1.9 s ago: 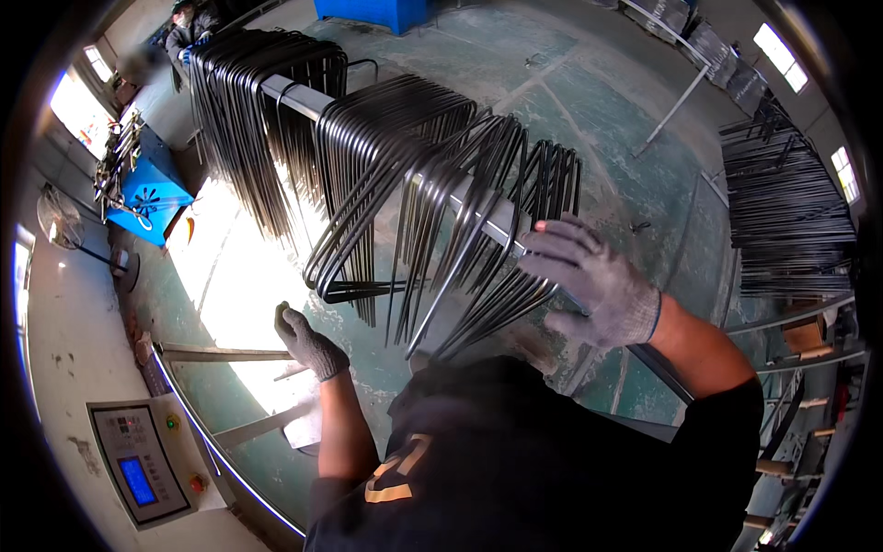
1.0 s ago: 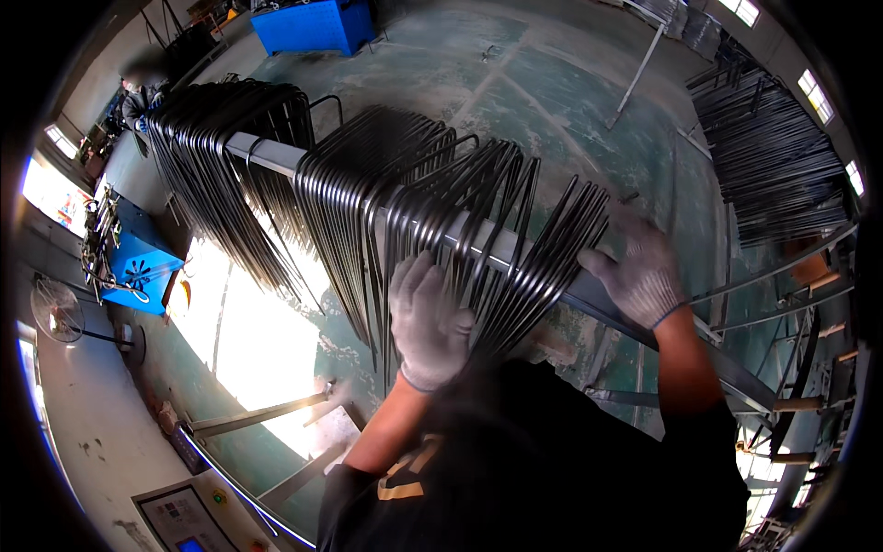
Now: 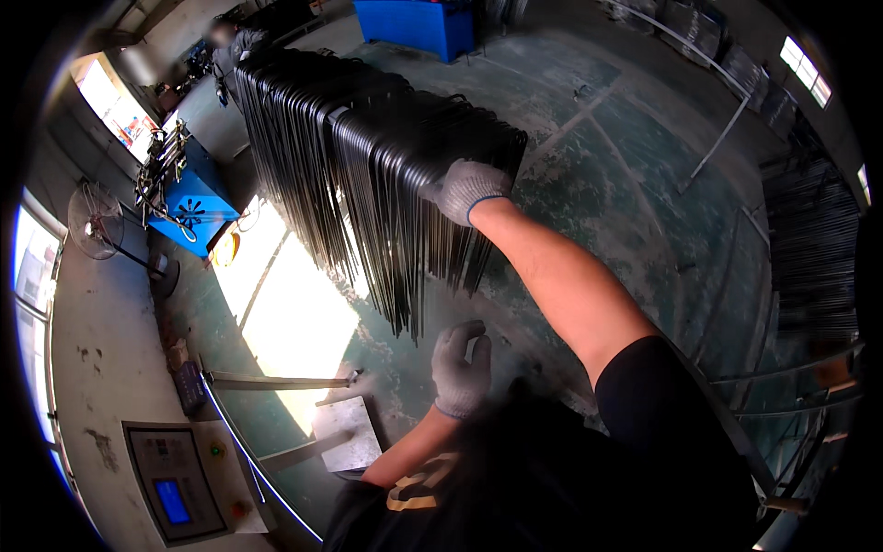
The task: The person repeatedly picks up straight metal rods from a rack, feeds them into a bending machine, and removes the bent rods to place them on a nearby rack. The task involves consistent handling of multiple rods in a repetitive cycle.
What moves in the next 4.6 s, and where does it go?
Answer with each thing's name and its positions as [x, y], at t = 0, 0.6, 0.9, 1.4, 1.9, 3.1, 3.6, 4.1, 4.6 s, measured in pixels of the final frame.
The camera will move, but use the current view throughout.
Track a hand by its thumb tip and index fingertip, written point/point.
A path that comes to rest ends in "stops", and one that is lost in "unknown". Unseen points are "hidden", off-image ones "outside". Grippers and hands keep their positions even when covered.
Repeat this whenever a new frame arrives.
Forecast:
bunch of U-shaped black rods: [428, 186] [416, 224] stops
bundle of black metal rods: hidden hidden hidden hidden hidden hidden [786, 490] [787, 491] [787, 517]
left hand: [481, 341]/[480, 328] [496, 398]/[501, 396] [628, 441]/[630, 438] [667, 527]/[667, 526] [727, 525]/[724, 525] [771, 508]/[769, 508] [774, 499]/[773, 500] [773, 512]/[771, 512] [775, 513]/[772, 517]
right hand: [427, 194]/[462, 190] [695, 427]/[726, 406] [702, 442]/[726, 421] [755, 494]/[770, 479] [748, 535]/[747, 533] [755, 526]/[755, 530] [752, 521]/[753, 523] [754, 519]/[752, 521] outside

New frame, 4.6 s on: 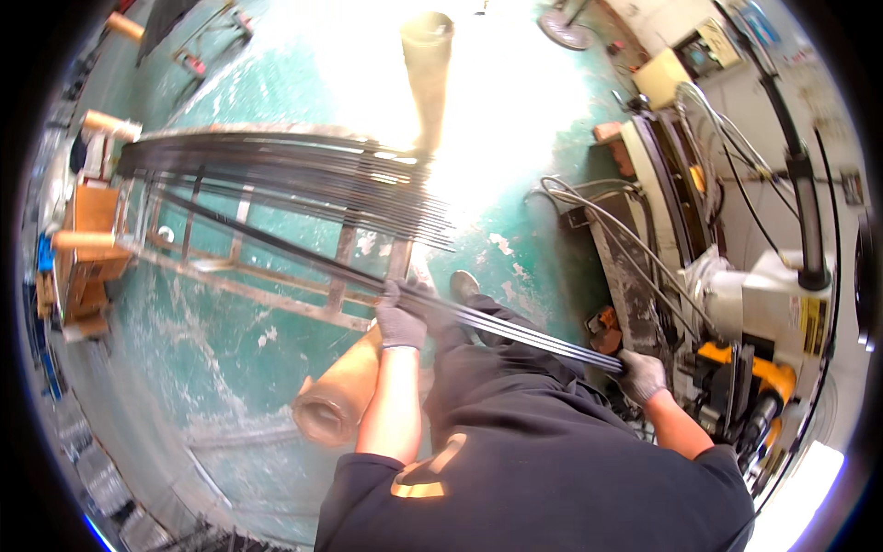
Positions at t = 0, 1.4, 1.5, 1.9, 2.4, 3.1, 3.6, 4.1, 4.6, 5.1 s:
bundle of black metal rods: [379, 286] [705, 396] [717, 397] [738, 399] [737, 405] [726, 410] [692, 381] [707, 382] [715, 338] [682, 305]
left hand: [385, 281]/[402, 284] [776, 258]/[778, 245] [772, 242]/[774, 230] [737, 202]/[737, 219] [741, 275]/[736, 289] [736, 238]/[734, 248] [735, 241]/[736, 248] [739, 293]/[738, 298] [732, 200]/[731, 211] [676, 65]/[673, 81]
right hand: [610, 371]/[623, 367] [682, 471]/[679, 465] [687, 476]/[684, 468] [717, 460]/[713, 454] [719, 432]/[709, 429] [713, 432]/[709, 432] [697, 456]/[692, 448] [688, 445]/[682, 439] [646, 438]/[640, 434] [617, 417]/[607, 417]

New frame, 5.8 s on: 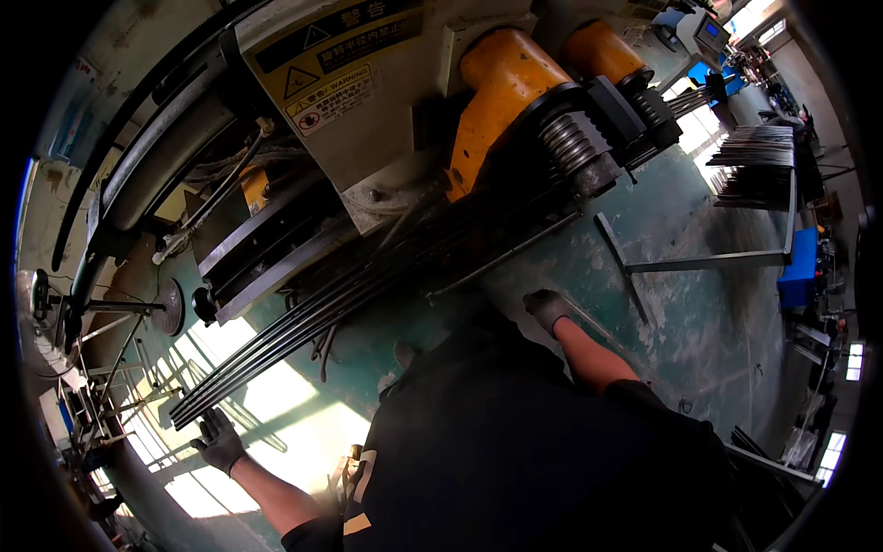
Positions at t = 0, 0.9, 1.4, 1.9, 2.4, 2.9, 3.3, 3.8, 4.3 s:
bundle of black metal rods: [448, 232] [510, 184] [540, 154] [585, 150] [613, 149] [621, 151] [621, 152] [623, 149] [618, 154]
left hand: [191, 438]/[200, 415] [354, 294]/[359, 293] [325, 311]/[334, 298] [236, 329]/[236, 285] unknown
right hand: [526, 298]/[529, 303] [550, 283]/[553, 284] [602, 220]/[597, 220] [619, 164]/[604, 160] [601, 113]/[590, 110] [589, 110]/[585, 106] [598, 110]/[588, 105] [600, 113]/[591, 109] [584, 109]/[582, 103]

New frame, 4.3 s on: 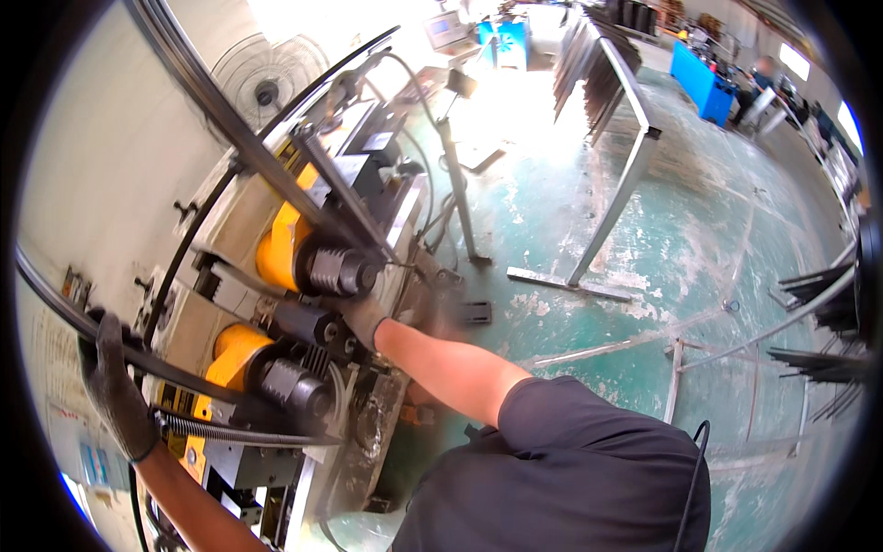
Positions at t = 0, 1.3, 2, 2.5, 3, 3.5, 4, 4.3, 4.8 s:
bundle of black metal rods: [328, 348] [317, 309] [379, 291] [670, 210] [630, 126] [617, 157] hidden hidden hidden
left hand: [108, 324]/[107, 312] [102, 352]/[95, 347] [106, 425]/[100, 412] [452, 447]/[460, 436] [571, 314]/[565, 313] [572, 366]/[563, 372] [583, 528]/[576, 529] outside outside
right hand: [323, 304]/[328, 291] [340, 313]/[340, 309] [367, 307]/[362, 305] [644, 185]/[645, 195] [653, 118]/[657, 115] [639, 110]/[640, 108] [569, 359]/[561, 349] [509, 509]/[490, 508] outside

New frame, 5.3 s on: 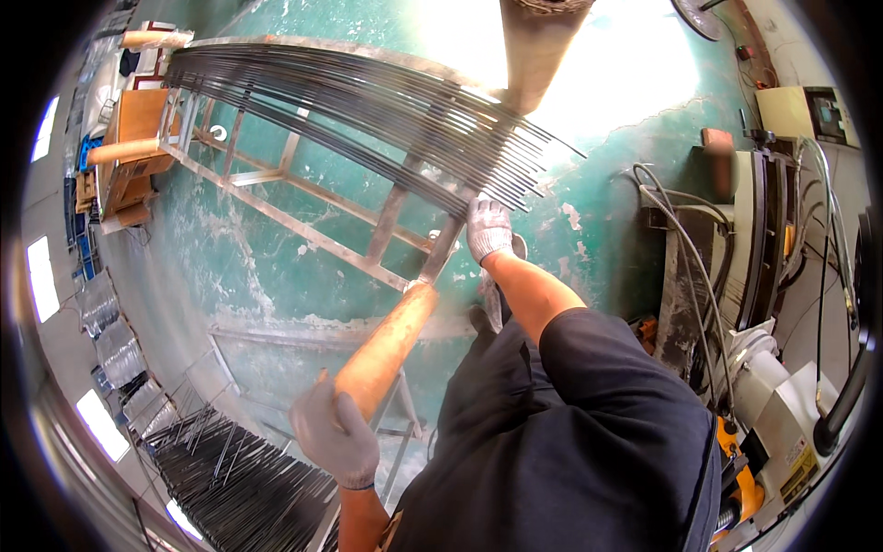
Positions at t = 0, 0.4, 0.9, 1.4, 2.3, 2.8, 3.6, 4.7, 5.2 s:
bundle of black metal rods: [331, 141] [340, 197] [429, 508] outside outside outside [709, 547] [721, 541] [754, 534]
left hand: [340, 398]/[331, 386] [342, 412]/[338, 405] [446, 326]/[454, 329] [484, 389]/[489, 389] [706, 510]/[712, 503] [818, 367]/[818, 368] [775, 397]/[771, 402] [783, 380]/[781, 384] [790, 380]/[787, 368]
right hand: [477, 217]/[478, 206] [486, 253]/[498, 251] [595, 453]/[601, 453] [604, 512]/[604, 511] [632, 509]/[636, 506] [659, 522]/[660, 516] [686, 506]/[685, 496] [654, 508]/[655, 498] [643, 473]/[640, 467]

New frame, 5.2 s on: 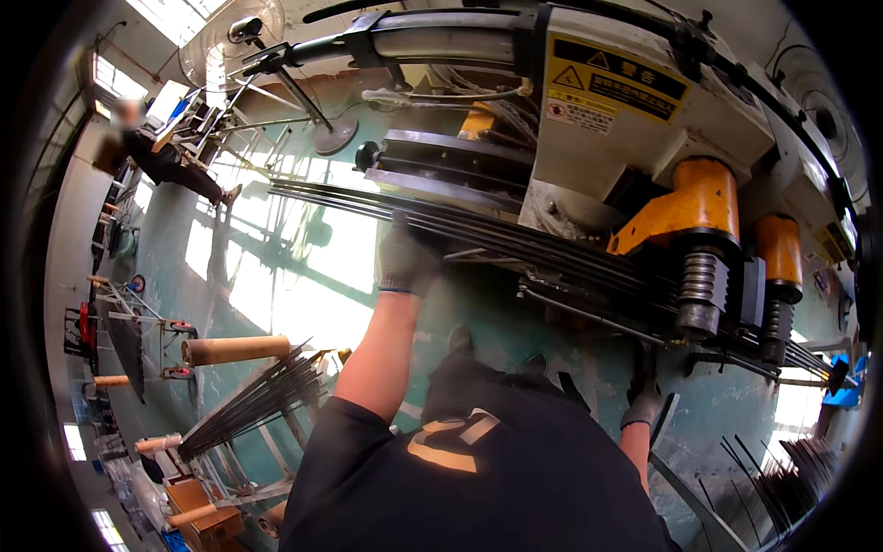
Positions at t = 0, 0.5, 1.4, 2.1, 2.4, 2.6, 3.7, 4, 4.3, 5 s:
bundle of black metal rods: [552, 251] [395, 211] [530, 246] [653, 279] [653, 279] [653, 279] [722, 316] [732, 326] stops
left hand: [410, 209]/[431, 198] [271, 183]/[285, 180] [262, 180]/[280, 173] [452, 299]/[456, 291] [446, 283]/[450, 282] [450, 286]/[456, 287] [341, 71]/[397, 49] outside unknown
right hand: [653, 370]/[644, 371] [591, 411]/[579, 417] [567, 379]/[565, 390] [617, 369]/[621, 370] [604, 373]/[604, 378] [581, 417]/[580, 422] [731, 333]/[728, 319] [743, 305]/[740, 295] [744, 296]/[741, 292] [746, 298]/[747, 294]

